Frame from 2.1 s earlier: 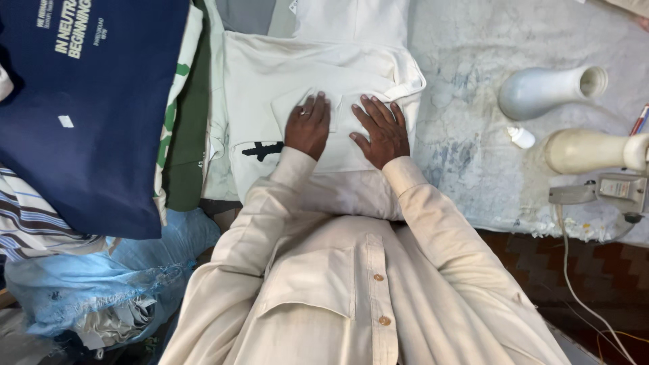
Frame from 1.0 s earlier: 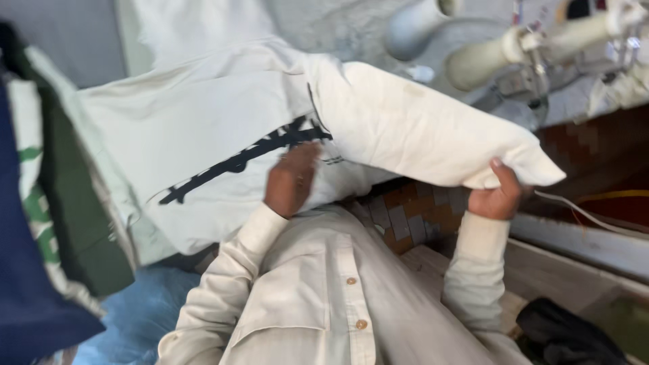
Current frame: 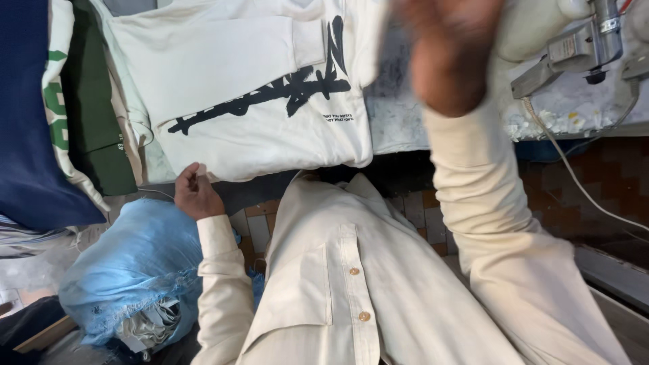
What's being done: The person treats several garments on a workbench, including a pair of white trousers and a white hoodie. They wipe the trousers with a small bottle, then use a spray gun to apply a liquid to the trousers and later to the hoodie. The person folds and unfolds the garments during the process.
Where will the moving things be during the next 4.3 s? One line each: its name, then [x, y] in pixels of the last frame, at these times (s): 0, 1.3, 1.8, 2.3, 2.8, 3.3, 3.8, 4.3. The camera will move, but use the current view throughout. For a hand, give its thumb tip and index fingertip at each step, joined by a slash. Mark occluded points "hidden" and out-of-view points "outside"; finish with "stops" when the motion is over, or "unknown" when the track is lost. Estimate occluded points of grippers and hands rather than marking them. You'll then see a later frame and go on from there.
white hoodie with black print: [259, 81] [267, 111] [264, 83] [269, 86] [264, 103] [263, 93] [270, 112] [252, 100]
left hand: [198, 170]/[193, 159] [191, 202]/[198, 215] outside outside [316, 75]/[292, 31] [222, 173]/[192, 168] [201, 210]/[209, 205] [125, 147]/[145, 139]
right hand: outside [369, 163]/[381, 172] [352, 115]/[355, 95] [363, 125]/[363, 108] [358, 119]/[359, 97] [363, 166]/[381, 146] [373, 187]/[365, 185] [396, 98]/[371, 101]

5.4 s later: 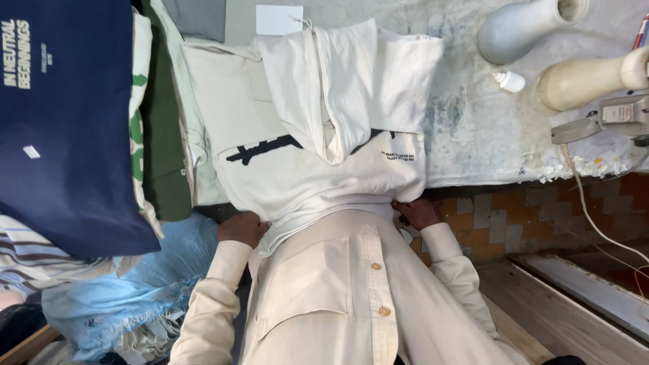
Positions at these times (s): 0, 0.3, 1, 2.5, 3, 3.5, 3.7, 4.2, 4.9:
white hoodie with black print: [319, 132] [324, 135] [331, 132] [389, 129] [366, 137] stops
left hand: [268, 223]/[254, 226] [284, 185]/[290, 171] [336, 57]/[313, 53] [416, 96]/[412, 79] [404, 162]/[379, 92] [413, 160]/[387, 89] [416, 158]/[391, 87] [417, 156]/[397, 86] [427, 159]/[399, 85]
right hand: [390, 204]/[397, 207] [388, 167]/[388, 169] [388, 106]/[390, 107] [465, 126]/[470, 112] [426, 161]/[436, 123] [413, 138]/[418, 123] [405, 130]/[413, 120] [410, 134]/[418, 130] [408, 128]/[415, 123]

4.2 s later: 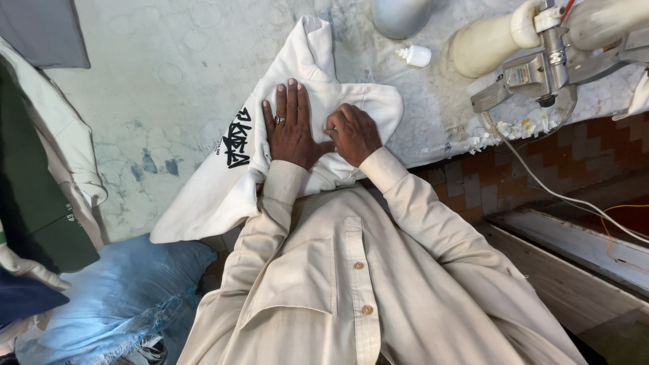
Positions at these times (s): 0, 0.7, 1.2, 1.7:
left hand: [340, 147]/[299, 79] [347, 149]/[299, 77] [342, 156]/[300, 78] [345, 145]/[317, 94]
right hand: [324, 127]/[330, 122] [321, 121]/[326, 114] [346, 142]/[353, 137] [448, 128]/[462, 127]

